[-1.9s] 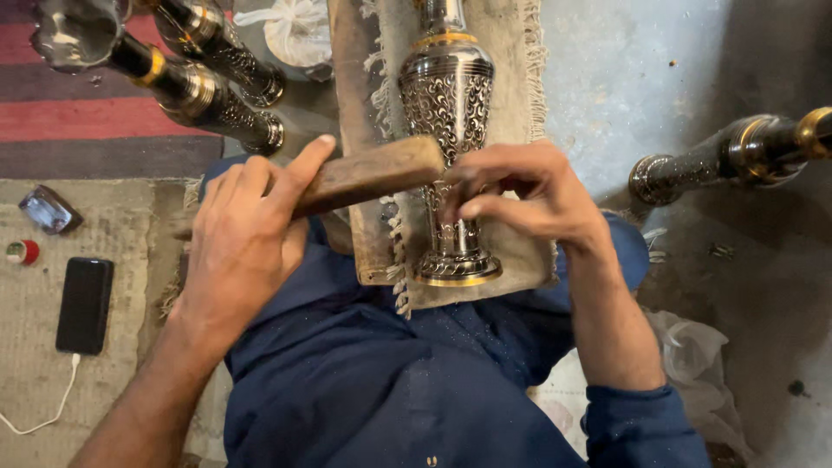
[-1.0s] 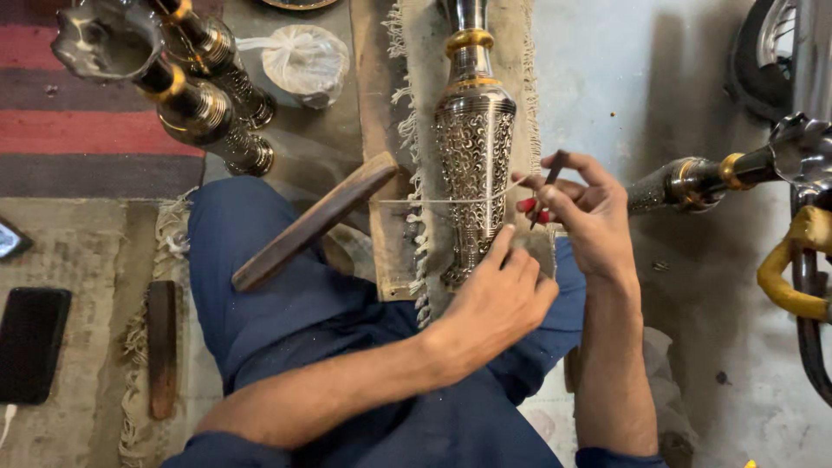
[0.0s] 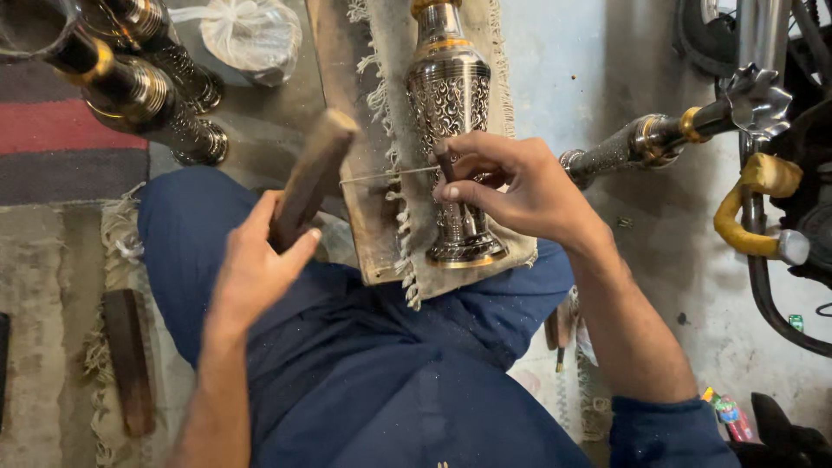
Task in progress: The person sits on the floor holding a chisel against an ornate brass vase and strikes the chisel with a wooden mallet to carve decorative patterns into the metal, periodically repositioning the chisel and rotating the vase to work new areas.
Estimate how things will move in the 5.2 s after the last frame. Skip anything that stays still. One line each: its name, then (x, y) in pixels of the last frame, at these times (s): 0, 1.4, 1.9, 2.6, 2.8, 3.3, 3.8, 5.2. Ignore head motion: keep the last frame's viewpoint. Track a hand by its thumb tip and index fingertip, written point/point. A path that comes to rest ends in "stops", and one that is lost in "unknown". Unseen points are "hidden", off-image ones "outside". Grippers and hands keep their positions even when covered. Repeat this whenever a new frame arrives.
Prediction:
wooden stick mallet: (306, 189) (319, 179) (321, 168) (327, 176) (330, 169) (324, 172) (323, 165) (364, 153)
small dark metal chisel: (447, 172) (434, 176) (432, 175) (435, 173) (435, 172) (436, 172) (458, 169) (467, 168)
left hand: (315, 235)/(300, 201) (318, 224)/(301, 155) (316, 215)/(311, 141) (322, 206)/(309, 132) (321, 204)/(304, 129) (318, 206)/(319, 131) (316, 221)/(307, 151) (342, 194)/(362, 111)
right hand: (449, 191)/(441, 150) (440, 196)/(438, 150) (437, 196)/(430, 149) (440, 192)/(433, 149) (441, 190)/(432, 147) (445, 190)/(435, 150) (458, 186)/(451, 146) (469, 186)/(466, 142)

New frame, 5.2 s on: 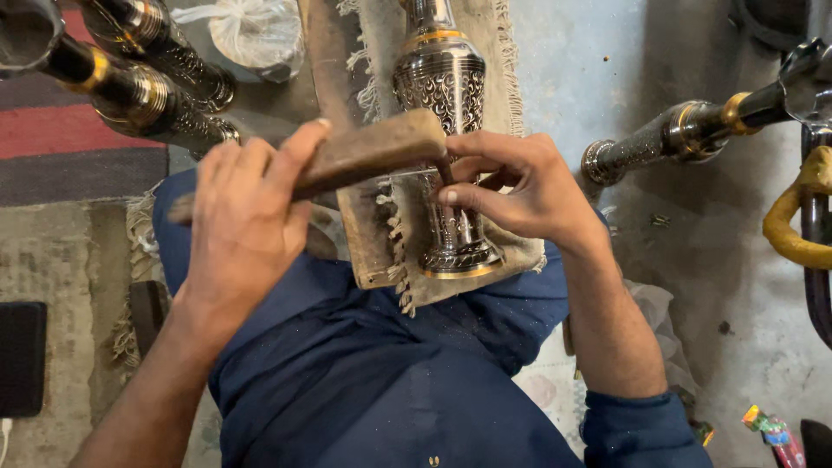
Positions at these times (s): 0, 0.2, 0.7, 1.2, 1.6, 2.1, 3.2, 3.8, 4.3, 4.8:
wooden stick mallet: (325, 164) (332, 165) (333, 160) (327, 150) (320, 170) (250, 182) (359, 123) (356, 125) (374, 141) (345, 161)
small dark metal chisel: (446, 175) (447, 177) (448, 176) (456, 172) (446, 189) (477, 173) (469, 169) (471, 171) (472, 173) (472, 181)
left hand: (308, 206)/(314, 120) (311, 201)/(317, 115) (308, 196)/(313, 113) (299, 196)/(307, 110) (309, 209)/(304, 137) (348, 235)/(318, 177) (341, 185)/(368, 95) (328, 187)/(360, 92) (335, 177)/(366, 82) (312, 194)/(358, 112)
right hand: (449, 195)/(444, 147) (451, 196)/(446, 148) (453, 199)/(443, 148) (459, 195)/(448, 146) (454, 207)/(438, 159) (478, 197)/(468, 156) (473, 193)/(470, 143) (473, 194)/(465, 147) (476, 195)/(468, 151) (475, 204)/(464, 157)

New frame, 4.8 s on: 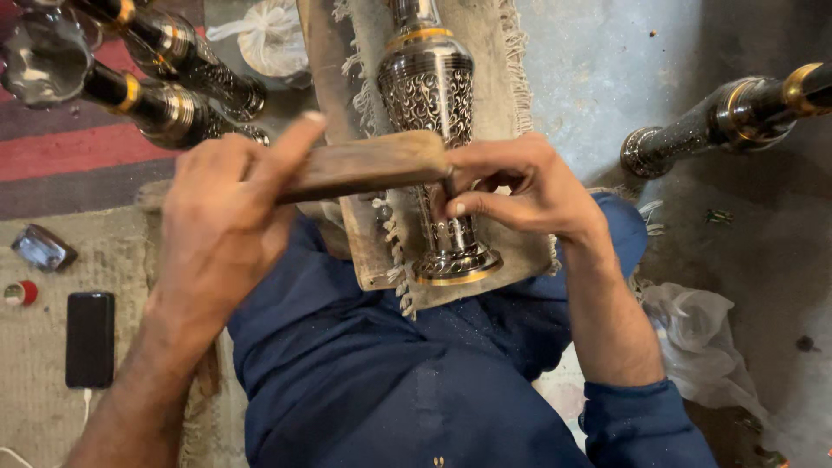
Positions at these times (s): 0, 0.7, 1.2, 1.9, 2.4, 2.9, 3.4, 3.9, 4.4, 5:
wooden stick mallet: (312, 173) (301, 189) (253, 221) (282, 209) (281, 190) (266, 190) (277, 188) (254, 166) (288, 180) (286, 168)
small dark metal chisel: (450, 187) (536, 160) (522, 140) (372, 189) (374, 192) (380, 186) (378, 188) (378, 184) (386, 186) (389, 185)
left hand: (288, 205)/(317, 125) (309, 221)/(293, 149) (477, 287)/(480, 280) (278, 254)/(271, 217) (286, 245)/(262, 177) (273, 232)/(242, 166) (274, 224)/(256, 158) (267, 213)/(229, 142) (277, 219)/(271, 151) (280, 219)/(264, 147)
right hand: (455, 211)/(438, 162) (530, 172)/(540, 130) (506, 149)/(522, 104) (379, 209)/(359, 162) (380, 216)/(368, 168) (382, 209)/(375, 163) (382, 210)/(375, 162) (383, 205)/(374, 159) (390, 203)/(382, 159) (396, 207)/(383, 161)

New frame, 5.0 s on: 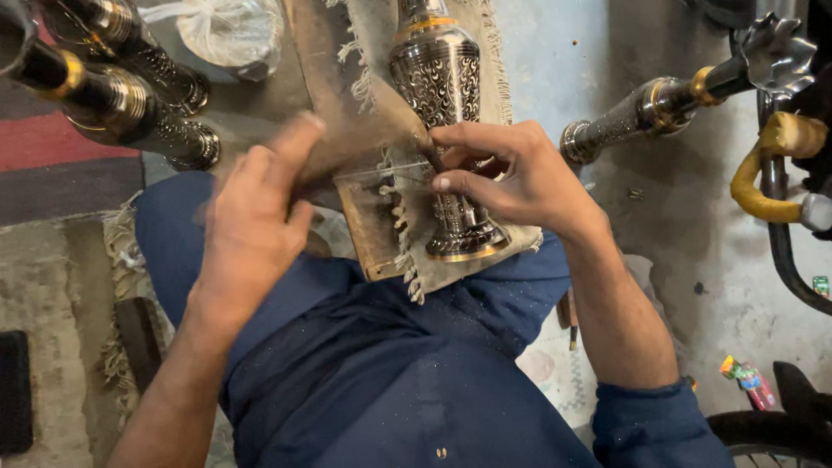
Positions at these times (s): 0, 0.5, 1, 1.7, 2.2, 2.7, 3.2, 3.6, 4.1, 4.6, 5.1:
wooden stick mallet: (325, 149) (236, 157) (338, 141) (345, 143) (332, 115) (353, 147) (334, 140) (346, 166) (363, 146) (400, 102) (379, 126)
small dark metal chisel: (435, 161) (462, 156) (458, 157) (459, 156) (461, 155) (466, 157) (466, 162) (488, 147) stops
left hand: (307, 206)/(310, 125) (344, 219)/(301, 147) (331, 205)/(315, 121) (313, 181)/(335, 102) (326, 177)/(311, 85) (317, 186)/(350, 105) (339, 195)/(317, 123) (328, 217)/(329, 146) (354, 200)/(346, 149) (374, 173)/(384, 72) (340, 163)/(392, 78)
right hand: (442, 182)/(429, 138) (463, 176)/(451, 137) (461, 182)/(456, 137) (463, 178)/(455, 133) (468, 178)/(460, 128) (472, 179)/(462, 131) (475, 182)/(461, 139) (489, 169)/(475, 131) (488, 174)/(483, 126) stops

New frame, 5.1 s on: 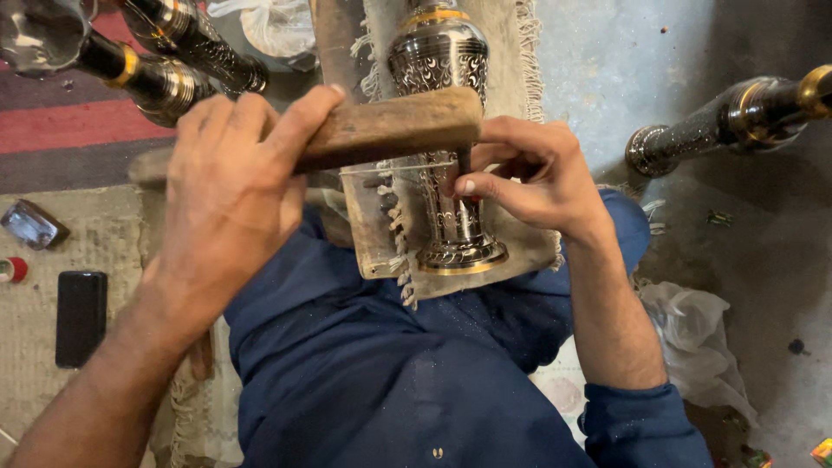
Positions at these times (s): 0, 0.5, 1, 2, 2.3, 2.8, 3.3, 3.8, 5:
wooden stick mallet: (325, 137) (324, 113) (333, 131) (315, 175) (303, 183) (261, 210) (261, 210) (287, 195) (253, 144)
small dark metal chisel: (464, 162) (466, 163) (465, 164) (463, 176) (552, 132) (546, 128) (510, 154) (396, 176) (398, 173)
left hand: (292, 171)/(327, 89) (290, 168)/(335, 89) (294, 178)/(326, 83) (280, 214)/(298, 136) (299, 228)/(303, 164) (507, 292)/(512, 275) (467, 298)/(477, 297) (290, 234)/(283, 202) (288, 207)/(249, 130)
right hand: (468, 188)/(459, 140) (470, 188)/(462, 141) (471, 191)/(464, 139) (475, 190)/(464, 156) (545, 147)/(551, 115) (534, 141)/(550, 96) (500, 166)/(507, 122) (402, 197)/(381, 148) (406, 194)/(397, 142)

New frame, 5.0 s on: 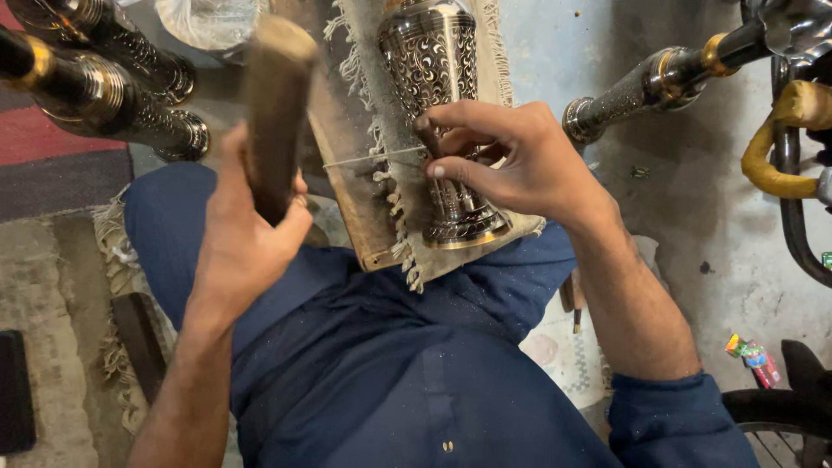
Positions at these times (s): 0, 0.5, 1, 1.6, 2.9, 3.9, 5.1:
wooden stick mallet: (276, 130) (301, 121) (317, 137) (318, 133) (270, 96) (363, 86) (340, 82)
small dark metal chisel: (432, 146) (432, 142) (434, 140) (438, 141) (467, 132) (465, 128) (469, 134)
left hand: (306, 198)/(262, 117) (304, 185)/(280, 103) (295, 174)/(289, 90) (298, 174)/(309, 89) (345, 193)/(307, 124) (325, 146)/(320, 41) (312, 150)/(340, 48)
right hand: (439, 167)/(430, 114) (438, 165)/(431, 115) (440, 164)/(430, 113) (445, 163)/(434, 113) (472, 156)/(461, 104) (468, 154)/(460, 103) (477, 155)/(464, 105)

